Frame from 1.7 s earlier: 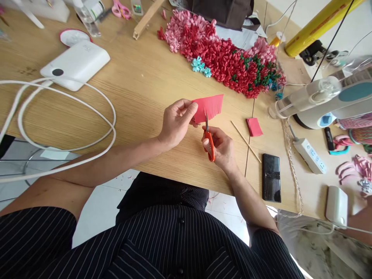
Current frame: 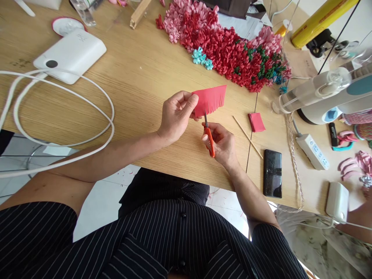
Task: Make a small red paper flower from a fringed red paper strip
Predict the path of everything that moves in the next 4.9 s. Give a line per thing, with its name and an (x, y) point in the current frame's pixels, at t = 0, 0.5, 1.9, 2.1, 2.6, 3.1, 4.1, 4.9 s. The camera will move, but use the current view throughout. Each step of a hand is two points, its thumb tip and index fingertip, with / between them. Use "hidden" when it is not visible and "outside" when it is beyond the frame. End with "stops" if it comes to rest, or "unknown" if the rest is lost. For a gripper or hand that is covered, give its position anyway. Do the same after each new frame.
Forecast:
fringed red paper strip: (209, 100) (210, 100) (214, 107) (214, 107) (214, 108) (215, 109) stops
left hand: (201, 90)/(193, 105) (202, 91)/(195, 105) (205, 98)/(198, 113) (205, 98)/(198, 112) (206, 99)/(199, 113) (207, 99)/(200, 114) (208, 102)/(199, 116) (207, 102)/(200, 113)

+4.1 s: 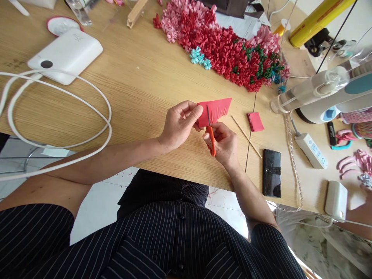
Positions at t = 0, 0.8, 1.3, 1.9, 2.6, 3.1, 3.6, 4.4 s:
fringed red paper strip: (213, 111) (214, 111) (207, 97) stops
left hand: (206, 103)/(197, 117) (205, 102)/(198, 113) (195, 89)/(192, 100) stops
right hand: (199, 136)/(205, 131) (200, 135)/(205, 130) (199, 137)/(199, 125) stops

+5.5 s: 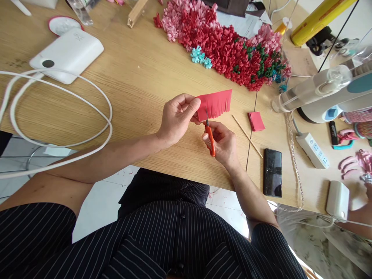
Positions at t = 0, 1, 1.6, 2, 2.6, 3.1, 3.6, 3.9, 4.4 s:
fringed red paper strip: (214, 104) (213, 108) (214, 109) (214, 110) (215, 110) (215, 110) (214, 110) (214, 110) (207, 95)
left hand: (202, 97)/(198, 108) (204, 98)/(197, 111) (204, 101)/(199, 112) (205, 101)/(200, 113) (205, 103)/(199, 113) (206, 103)/(200, 113) (205, 104)/(199, 113) (206, 103)/(199, 113) (195, 87)/(193, 100)

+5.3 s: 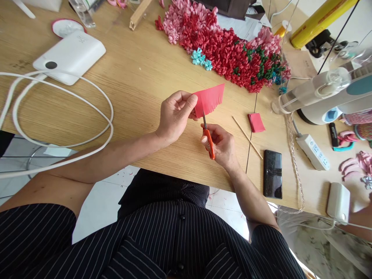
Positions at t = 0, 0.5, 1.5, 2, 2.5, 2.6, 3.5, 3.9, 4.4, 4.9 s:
fringed red paper strip: (209, 100) (209, 100) (209, 100) (210, 102) (210, 101) (210, 103) (213, 107) (213, 108) (213, 110) (214, 111)
left hand: (198, 93)/(194, 103) (197, 92)/(194, 103) (199, 93)/(195, 103) (200, 95)/(195, 106) (199, 95)/(196, 105) (200, 96)/(196, 107) (203, 98)/(198, 112) (204, 99)/(198, 112) (204, 100)/(198, 114) (207, 103)/(198, 116)

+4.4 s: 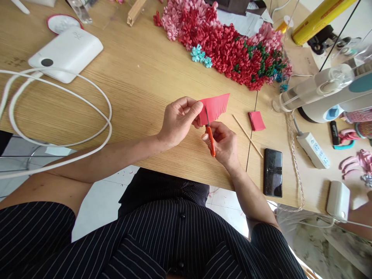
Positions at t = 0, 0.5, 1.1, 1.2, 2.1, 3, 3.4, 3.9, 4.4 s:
fringed red paper strip: (213, 108) (215, 109) (215, 109) (215, 109) (215, 107) (209, 94) (209, 95) (210, 98) (210, 98)
left hand: (204, 98)/(198, 112) (207, 101)/(198, 114) (207, 102)/(198, 114) (207, 103)/(199, 114) (203, 99)/(197, 109) (195, 88)/(193, 98) (196, 89)/(193, 97) (199, 92)/(194, 102) (198, 91)/(195, 102)

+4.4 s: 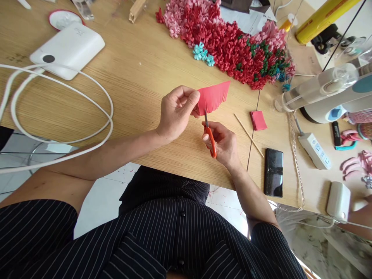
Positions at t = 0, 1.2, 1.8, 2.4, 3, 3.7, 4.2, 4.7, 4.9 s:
fringed red paper strip: (213, 97) (214, 99) (216, 103) (217, 106) (217, 108) (216, 108) (219, 109) stops
left hand: (201, 89)/(197, 101) (203, 92)/(197, 102) (204, 94)/(199, 106) (207, 95)/(199, 110) (209, 99)/(200, 112) (209, 99)/(201, 112) (211, 100)/(202, 113) stops
right hand: (197, 137)/(201, 125) (197, 137)/(202, 126) (198, 137)/(201, 124) (200, 135)/(203, 126) (199, 136)/(205, 127) (199, 135)/(206, 129) stops

